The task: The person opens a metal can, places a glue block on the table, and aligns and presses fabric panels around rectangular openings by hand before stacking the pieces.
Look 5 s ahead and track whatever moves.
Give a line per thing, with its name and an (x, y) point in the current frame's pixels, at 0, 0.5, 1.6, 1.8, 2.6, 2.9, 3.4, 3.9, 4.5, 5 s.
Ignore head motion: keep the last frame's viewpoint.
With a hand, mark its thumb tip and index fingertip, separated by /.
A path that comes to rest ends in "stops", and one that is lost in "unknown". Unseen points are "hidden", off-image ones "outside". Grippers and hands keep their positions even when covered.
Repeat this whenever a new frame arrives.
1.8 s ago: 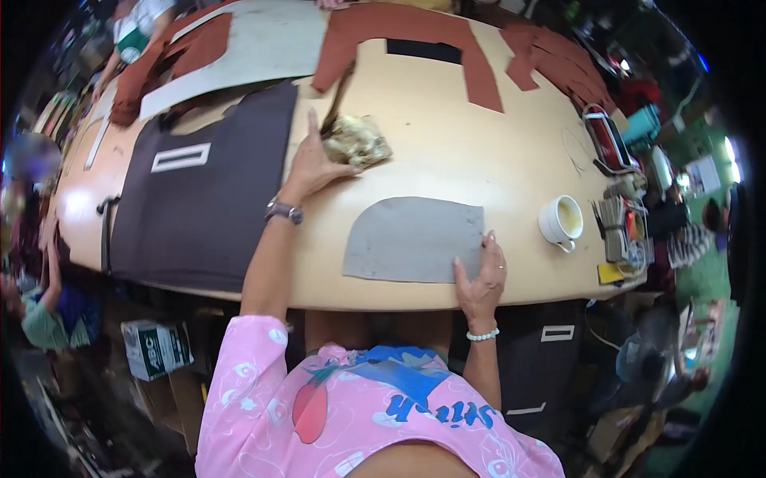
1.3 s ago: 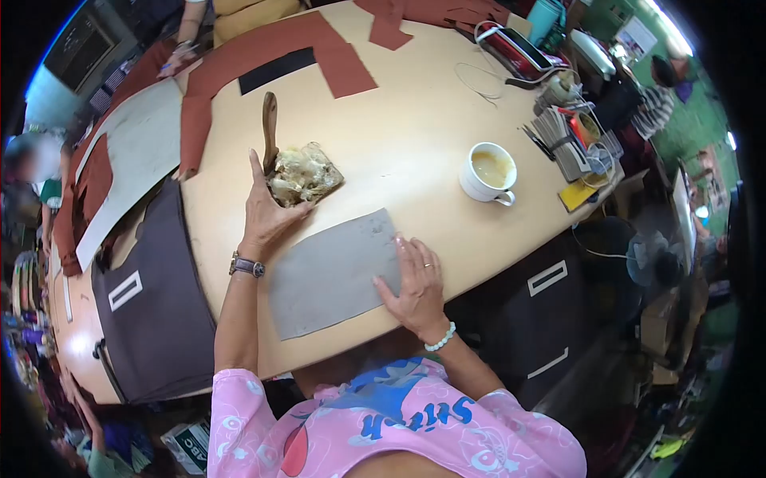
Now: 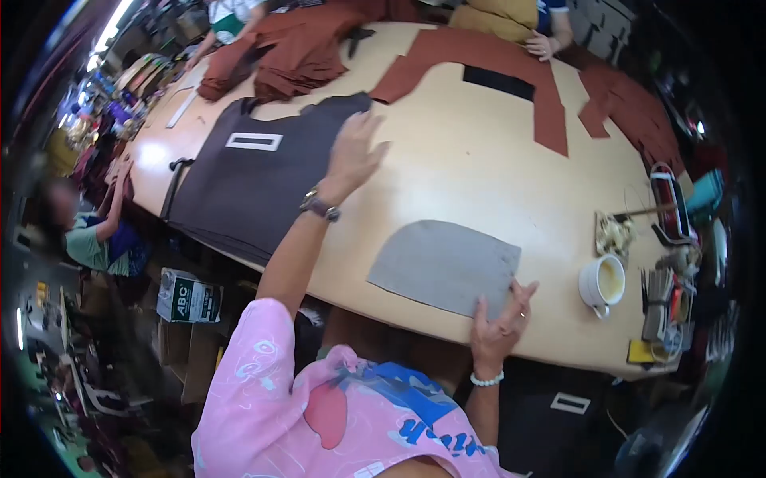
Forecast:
dark fabric panel with rectangular opening: (257, 177) (259, 176) (330, 241) (367, 270) (432, 285) (431, 283) (433, 287) (439, 291) (445, 292) (445, 292)
left hand: (387, 145)/(379, 117) (333, 189)/(317, 169) (420, 297)/(423, 289) (452, 348)/(461, 336) (442, 298)/(449, 280) (449, 300)/(457, 281) (381, 271)/(368, 229) (411, 288)/(397, 243) (411, 285)/(396, 242) (385, 276)/(369, 236)
right hand: (484, 300)/(535, 281) (485, 298)/(533, 279) (442, 261)/(499, 235) (493, 284)/(541, 264) (592, 290)/(617, 286) (588, 279)/(610, 279) (608, 317)/(605, 303) (507, 303)/(510, 265) stops

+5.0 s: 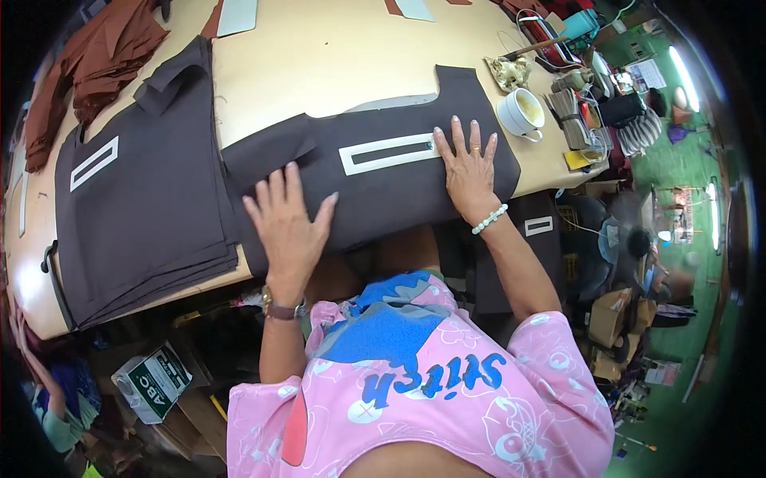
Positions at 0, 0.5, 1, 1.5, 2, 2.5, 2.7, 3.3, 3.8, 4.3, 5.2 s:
dark fabric panel with rectangular opening: (390, 182) (382, 185) (379, 185) (402, 189) (403, 176) (540, 273) (539, 336) (540, 295) (528, 284) (547, 279) (547, 279)
dark fabric panel with rectangular opening: (135, 200) (135, 200) (135, 200) (135, 200) (135, 200) (135, 200) (135, 200) (135, 200) (135, 200) (135, 200) (118, 207)
right hand: (451, 160)/(440, 128) (413, 172)/(395, 136) (362, 183)/(343, 146) (491, 136)/(511, 118) (464, 111)/(491, 91) (579, 271)/(596, 260) (576, 349)/(590, 342) (584, 272)/(598, 264) (568, 248)/(580, 238) (577, 205)/(590, 195) (408, 170)/(418, 141)

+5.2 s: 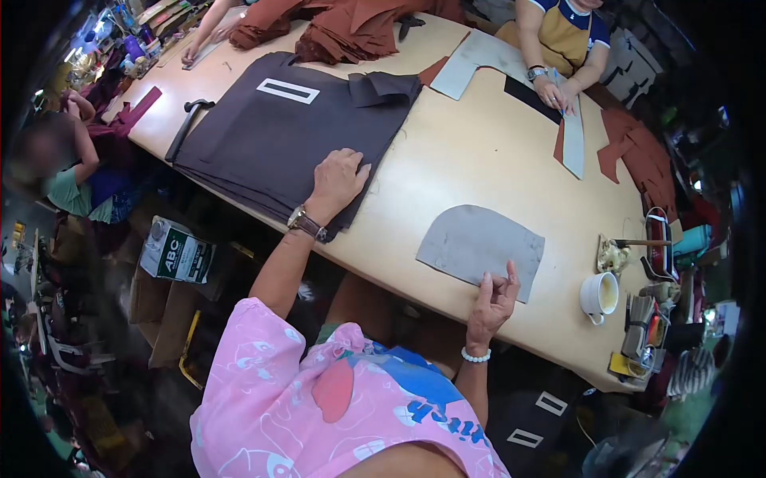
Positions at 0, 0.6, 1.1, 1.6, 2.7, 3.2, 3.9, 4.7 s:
dark fabric panel with rectangular opening: (285, 134) (285, 132) (301, 165) (391, 228) (466, 274) stops
left hand: (367, 168)/(360, 157) (339, 131)/(342, 133) (383, 222)/(377, 224) (477, 330)/(481, 322) (446, 281)/(452, 244) stops
right hand: (488, 277)/(509, 262) (453, 278)/(471, 259) (400, 178)/(450, 145) (511, 277)/(539, 257) (587, 296)/(607, 298) (611, 306)/(617, 302) (524, 285)/(516, 257) (514, 287)/(528, 263)

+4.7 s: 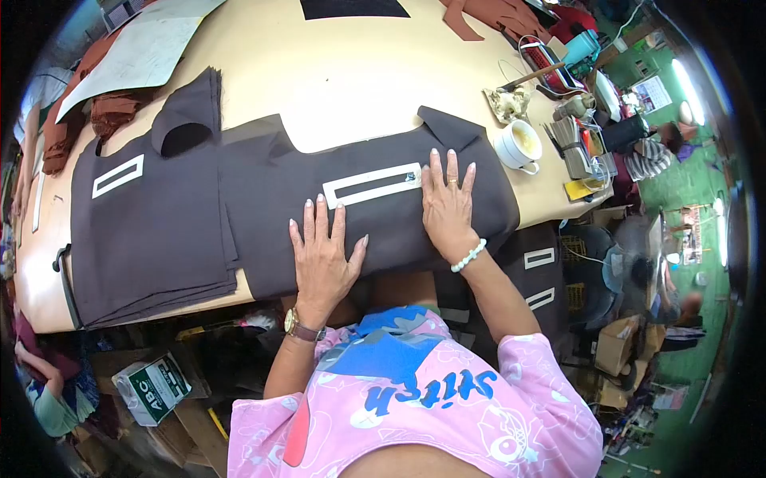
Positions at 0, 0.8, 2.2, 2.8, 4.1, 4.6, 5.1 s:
dark fabric panel with rectangular opening: (377, 215) (370, 219) (401, 225) (401, 215) (533, 305) (544, 383) (527, 352)
left hand: (361, 240)/(338, 204) (329, 239)/(289, 205) (288, 229)/(246, 213) (263, 206)/(246, 204) (493, 280)/(516, 269) (513, 381)/(538, 362) (493, 368)/(503, 337)
right hand: (429, 195)/(427, 165) (385, 205)/(374, 170) (504, 183)/(513, 151) (482, 136)/(480, 110) (569, 332)/(584, 323) (596, 373)/(611, 364) (576, 316)/(588, 311)

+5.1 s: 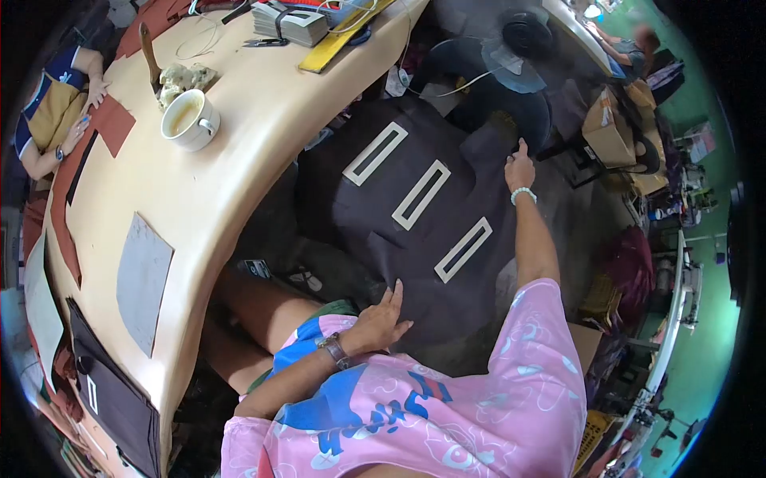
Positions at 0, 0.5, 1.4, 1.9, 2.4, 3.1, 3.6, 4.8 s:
dark fabric panel with rectangular opening: (115, 394) (115, 394) (115, 394) (115, 394) (110, 412) (145, 379) (176, 318) (170, 299)
left hand: (409, 325)/(397, 280) (398, 321)/(385, 273) (133, 376)/(115, 361) (98, 386)/(91, 384) (65, 353)/(68, 357) (100, 317)/(97, 296) (146, 350)/(120, 343) (139, 350)/(120, 347)
right hand: (511, 157)/(521, 139) (489, 157)/(509, 135) (162, 272)/(136, 243) (150, 329)/(127, 300) (145, 337)/(121, 305) (117, 316)/(103, 267) (151, 199)/(143, 161) (157, 223)/(141, 182)

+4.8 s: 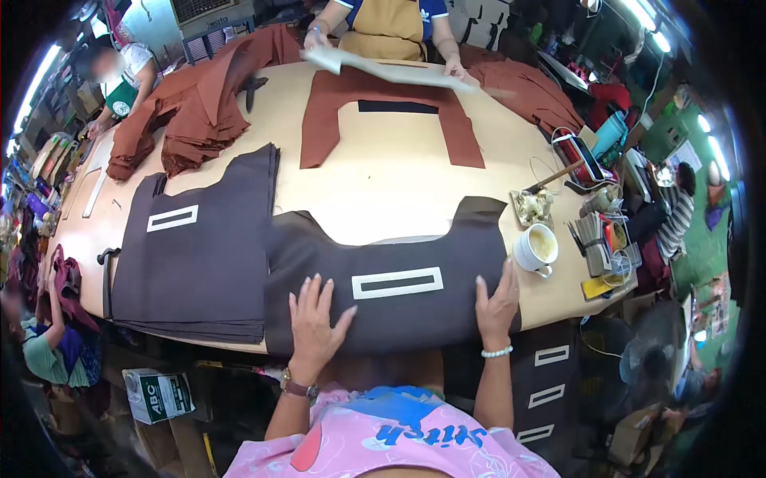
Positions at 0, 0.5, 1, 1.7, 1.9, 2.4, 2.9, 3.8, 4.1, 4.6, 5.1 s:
left hand: (350, 311)/(328, 282) (354, 302)/(333, 270) (358, 306)/(346, 278) (384, 317)/(369, 282) (381, 321)/(370, 292) (381, 325)/(370, 293) (380, 326)/(368, 292) (356, 292)/(340, 264) (336, 288)/(319, 267) (339, 290)/(318, 267) (340, 230)/(326, 192)
right hand: (481, 280)/(512, 256) (468, 280)/(495, 257) (446, 285)/(464, 255) (391, 258)/(397, 220) (392, 264)/(396, 225) (453, 286)/(476, 256) (442, 315)/(475, 278) (477, 271)/(502, 250) (477, 272)/(496, 250) (479, 264)/(498, 240) (461, 273)/(484, 250)

